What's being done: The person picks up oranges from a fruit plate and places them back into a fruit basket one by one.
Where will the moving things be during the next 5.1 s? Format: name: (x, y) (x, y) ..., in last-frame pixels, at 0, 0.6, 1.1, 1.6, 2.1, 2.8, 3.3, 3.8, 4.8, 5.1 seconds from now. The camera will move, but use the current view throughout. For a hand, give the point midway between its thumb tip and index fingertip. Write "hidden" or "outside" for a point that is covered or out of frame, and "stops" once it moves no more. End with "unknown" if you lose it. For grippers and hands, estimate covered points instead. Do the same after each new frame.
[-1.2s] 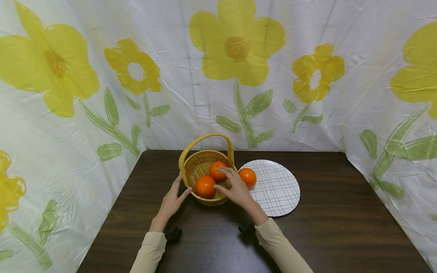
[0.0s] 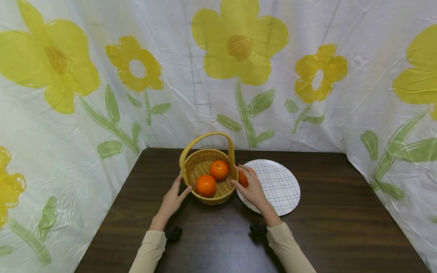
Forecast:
orange: (246, 177) (246, 177) (246, 177) (248, 177) (248, 177) (250, 176) (251, 173) (249, 171) (235, 172) (232, 173)
right hand: (231, 174) (238, 174) (242, 176) (244, 176) (243, 175) (247, 174) (248, 171) (245, 169) (231, 170) (228, 172)

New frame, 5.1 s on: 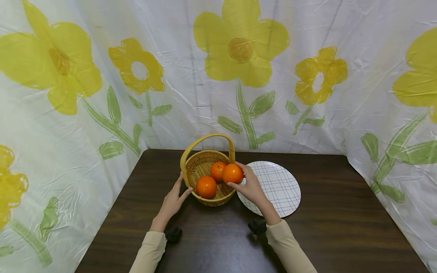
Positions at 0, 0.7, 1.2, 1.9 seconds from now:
orange: (233, 174) (228, 178) (226, 180) (224, 181)
right hand: (229, 173) (223, 177) (220, 179) (219, 180)

